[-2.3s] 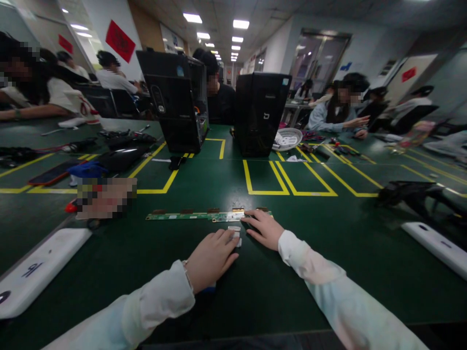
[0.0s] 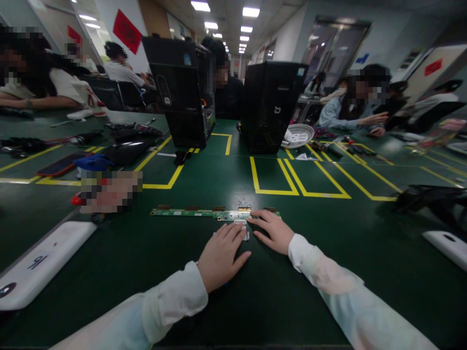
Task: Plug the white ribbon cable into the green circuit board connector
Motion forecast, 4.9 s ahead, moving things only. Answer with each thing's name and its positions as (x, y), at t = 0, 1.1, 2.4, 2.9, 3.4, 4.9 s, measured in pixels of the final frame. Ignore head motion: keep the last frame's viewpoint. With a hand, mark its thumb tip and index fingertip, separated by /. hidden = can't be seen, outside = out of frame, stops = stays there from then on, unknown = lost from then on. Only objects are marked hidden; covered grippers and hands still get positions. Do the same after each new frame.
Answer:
white ribbon cable: (240, 230) (223, 246) (337, 273) hidden hidden (276, 212)
long green circuit board: (215, 213) (215, 213) (351, 253) hidden hidden (385, 228)
left hand: (251, 254)/(248, 230) (147, 261)/(142, 241) (151, 256)/(146, 237) stops
right hand: (255, 232)/(248, 221) (252, 233)/(241, 222) (365, 296)/(356, 270) unknown

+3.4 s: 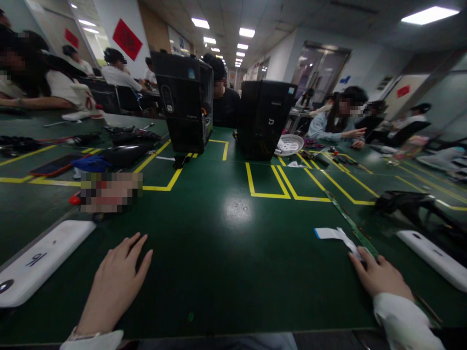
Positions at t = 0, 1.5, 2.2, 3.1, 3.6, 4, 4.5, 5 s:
white ribbon cable: hidden (270, 214) (192, 267) stops
long green circuit board: hidden (361, 224) (361, 224) (364, 227) (364, 232) (354, 230) (345, 237) (340, 233)

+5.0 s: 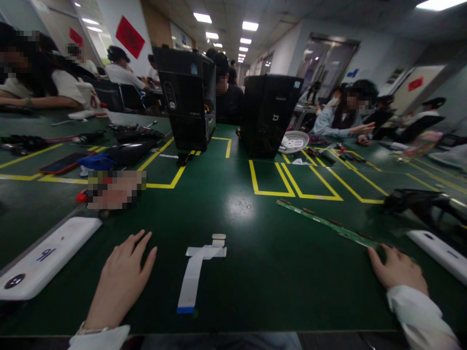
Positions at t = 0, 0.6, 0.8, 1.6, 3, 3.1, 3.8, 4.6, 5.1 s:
white ribbon cable: (196, 264) (196, 264) (196, 264) (196, 264) (197, 268) (196, 267) (225, 243) stops
long green circuit board: (347, 232) (305, 221) (284, 217) (217, 213) stops
left hand: (156, 250)/(149, 234) (156, 250)/(149, 233) (156, 251)/(149, 234) (155, 251)/(149, 233) (205, 263)/(221, 246) (212, 262)/(228, 246) (242, 251)/(243, 229) stops
right hand: (369, 245)/(381, 245) (342, 242)/(341, 230) (321, 242)/(320, 224) (256, 233)/(254, 215) (249, 230)/(242, 218) stops

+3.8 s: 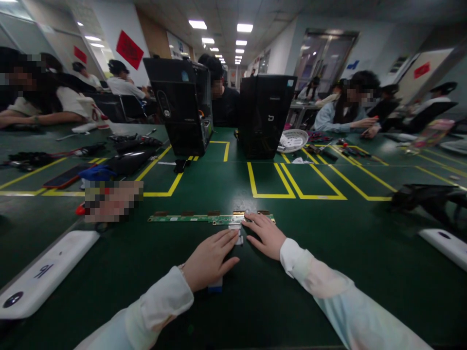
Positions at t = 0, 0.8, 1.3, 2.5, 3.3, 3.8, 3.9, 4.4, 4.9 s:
left hand: (239, 260)/(241, 236) (241, 260)/(241, 234) (240, 259)/(241, 234) (214, 244)/(222, 229) (165, 271)/(166, 248) (167, 264)/(166, 243) stops
right hand: (248, 237)/(242, 223) (248, 238)/(242, 224) (249, 239)/(242, 224) (248, 239)/(242, 224) (245, 243)/(235, 231) (240, 249)/(232, 233) (240, 249)/(231, 233) (239, 249)/(232, 232) (244, 251)/(235, 235)

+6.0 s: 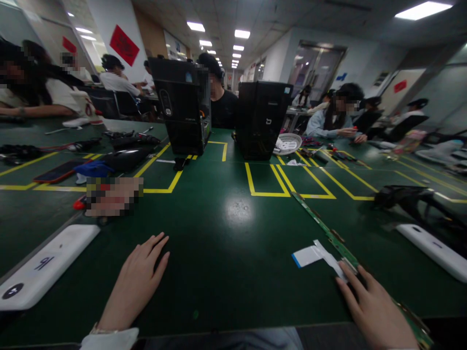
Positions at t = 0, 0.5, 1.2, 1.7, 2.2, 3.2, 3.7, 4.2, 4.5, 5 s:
white ribbon cable: (317, 254) (324, 232) (331, 210) (316, 211) (239, 218) (192, 271) stops
long green circuit board: (341, 249) (349, 233) (358, 216) (358, 216) (358, 216) (358, 216) (360, 217) (355, 216) (326, 213) (302, 218)

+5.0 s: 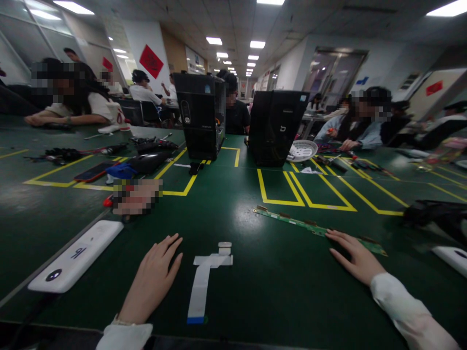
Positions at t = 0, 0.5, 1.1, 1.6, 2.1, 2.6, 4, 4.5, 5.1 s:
white ribbon cable: (203, 274) (203, 274) (203, 274) (203, 274) (215, 267) (233, 258) (233, 257) (233, 256) (229, 263)
long green circuit board: (317, 229) (260, 224) (230, 228) (225, 228) stops
left hand: (182, 257)/(182, 238) (182, 256)/(183, 238) (182, 256)/(182, 239) (188, 261)/(192, 242) (227, 273)/(237, 254) (254, 274)/(250, 247) (258, 267)/(253, 244) (260, 261)/(254, 241) (214, 268)/(216, 248)
right hand: (331, 250)/(325, 235) (279, 241)/(272, 228) (251, 246)/(244, 231) (269, 242)/(261, 231) (261, 247)/(253, 234) (261, 247)/(252, 233) (261, 248)/(252, 234) (261, 248)/(252, 234) (265, 243)/(264, 225)

